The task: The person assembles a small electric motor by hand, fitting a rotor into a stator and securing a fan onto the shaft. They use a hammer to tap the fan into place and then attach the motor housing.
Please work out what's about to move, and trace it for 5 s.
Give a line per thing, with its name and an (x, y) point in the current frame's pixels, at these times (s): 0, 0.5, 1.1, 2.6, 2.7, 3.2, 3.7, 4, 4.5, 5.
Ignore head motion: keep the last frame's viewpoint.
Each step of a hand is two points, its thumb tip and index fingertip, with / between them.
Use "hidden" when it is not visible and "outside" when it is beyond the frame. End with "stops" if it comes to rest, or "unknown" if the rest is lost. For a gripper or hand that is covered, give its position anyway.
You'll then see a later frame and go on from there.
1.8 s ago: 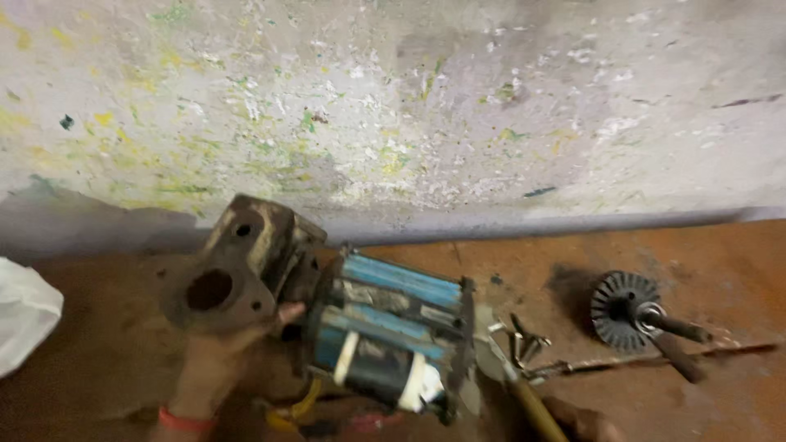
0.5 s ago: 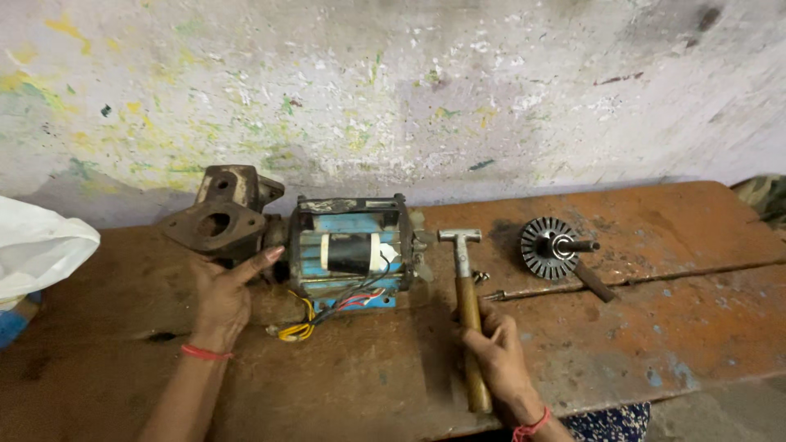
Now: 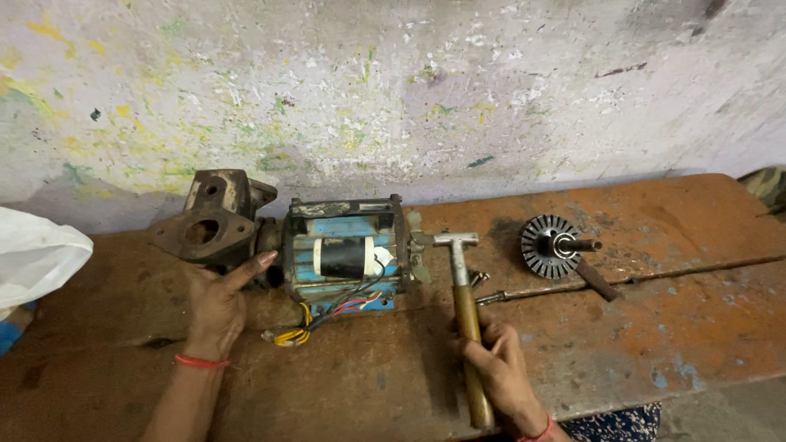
wooden-handled hammer: (468, 322) (465, 321) (464, 323) (466, 321) (474, 317) (517, 280) (512, 290) stops
right hand: (457, 342)/(451, 329) (458, 344)/(449, 333) (456, 344)/(446, 336) (460, 339)/(450, 330) (471, 333)/(459, 320) (518, 292)/(512, 285) (421, 252)/(418, 180) (415, 215)/(424, 181) (435, 232)/(426, 220) (441, 235)/(407, 213)

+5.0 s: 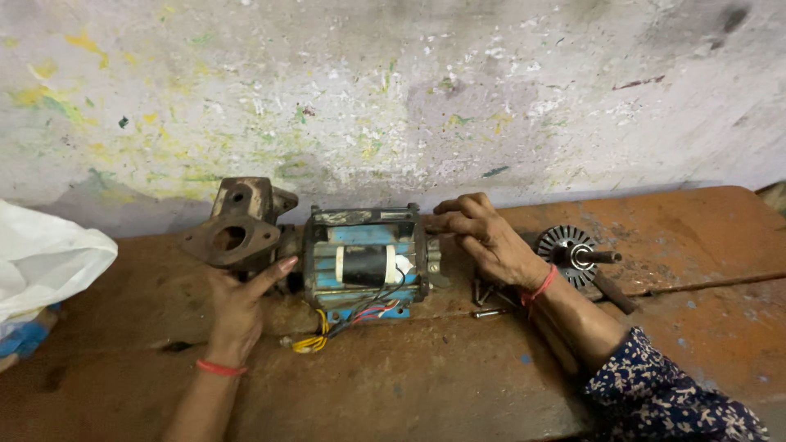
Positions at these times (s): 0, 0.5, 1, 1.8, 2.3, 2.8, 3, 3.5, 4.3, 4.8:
left hand: (284, 269)/(258, 235) (281, 267)/(256, 235) (282, 267)/(260, 236) (386, 232)/(384, 208) (381, 234)/(380, 211) (379, 234)/(381, 211) (380, 235)/(381, 208) (385, 242)/(382, 214) (380, 246)/(383, 228) (382, 244)/(385, 228)
right hand: (461, 246)/(426, 224) (439, 224)/(444, 217) (469, 235)/(436, 225) (451, 259)/(441, 243) (453, 239)/(442, 213) (434, 201)/(429, 204) (413, 203)/(423, 214) (417, 201)/(421, 219) (419, 214)/(428, 232) (427, 314)/(438, 296)

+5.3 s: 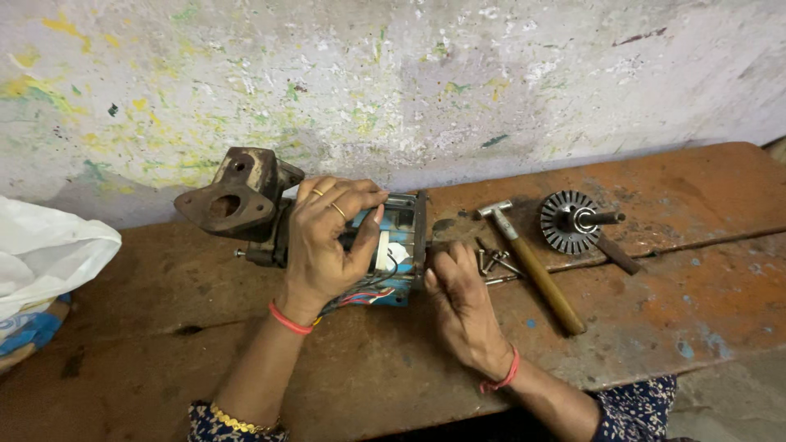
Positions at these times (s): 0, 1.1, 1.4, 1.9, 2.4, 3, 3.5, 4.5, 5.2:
wooden-handled hammer: (533, 266) (533, 266) (531, 264) (494, 334) (477, 342) (476, 339) (492, 244) (475, 259) (476, 258)
left hand: (379, 210)/(381, 198) (382, 209)/(378, 190) (384, 206)/(378, 189) (381, 207)/(376, 191) (383, 205)/(376, 189) stops
right hand: (427, 276)/(432, 275) (502, 257)/(502, 234) (523, 256)/(532, 251) (483, 343)/(488, 304) (463, 343)/(473, 320) (464, 342)/(474, 320) (476, 213)/(474, 215) (462, 233)/(459, 228) (460, 233)/(460, 229)

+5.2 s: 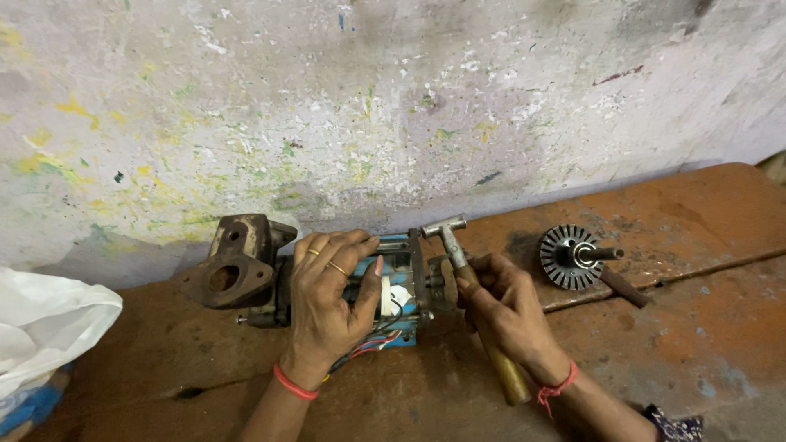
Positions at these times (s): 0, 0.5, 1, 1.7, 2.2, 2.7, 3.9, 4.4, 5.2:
wooden-handled hammer: (479, 306) (488, 304) (520, 299) (518, 308) stops
right hand: (461, 281)/(461, 276) (466, 281)/(465, 274) (497, 282)/(503, 273) (445, 232)/(455, 198) (473, 281)/(446, 273) (477, 268)/(450, 250) (476, 270)/(439, 247) (474, 272)/(442, 257) (478, 268)/(457, 247)

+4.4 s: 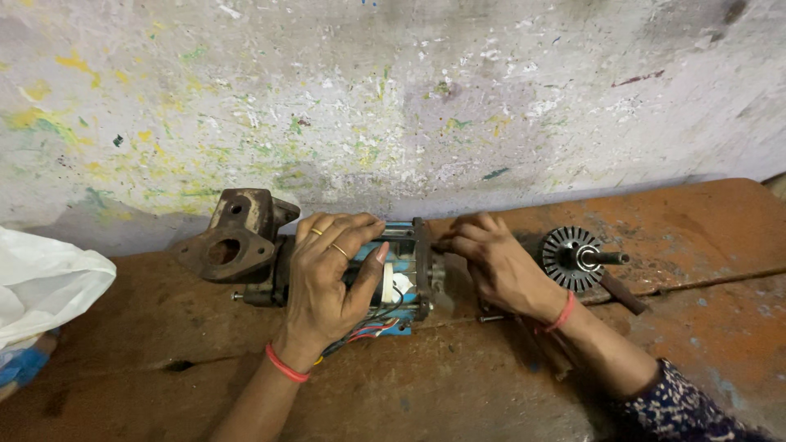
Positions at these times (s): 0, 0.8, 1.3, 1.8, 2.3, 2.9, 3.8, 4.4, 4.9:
right hand: (476, 263)/(445, 246) (480, 259)/(460, 237) (459, 278)/(434, 244) (445, 270)/(438, 241) (443, 272)/(437, 252) (446, 264)/(439, 246) (436, 324)/(442, 227) (453, 244)/(456, 257) (452, 250)/(449, 224)

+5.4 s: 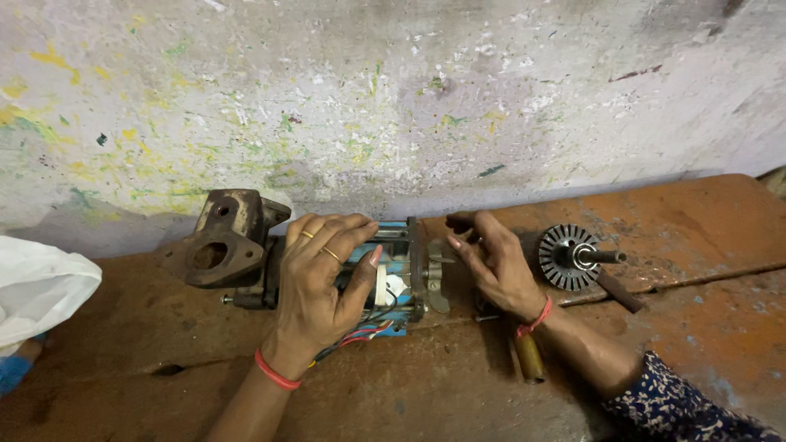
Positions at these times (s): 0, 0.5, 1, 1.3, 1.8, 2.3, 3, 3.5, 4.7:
right hand: (453, 241)/(455, 221) (446, 266)/(448, 230) (462, 232)/(464, 212) (453, 265)/(445, 226) (437, 243)/(440, 244) (435, 317)/(435, 238) (448, 255)/(452, 220) (441, 254)/(443, 245) (491, 286)/(520, 268)

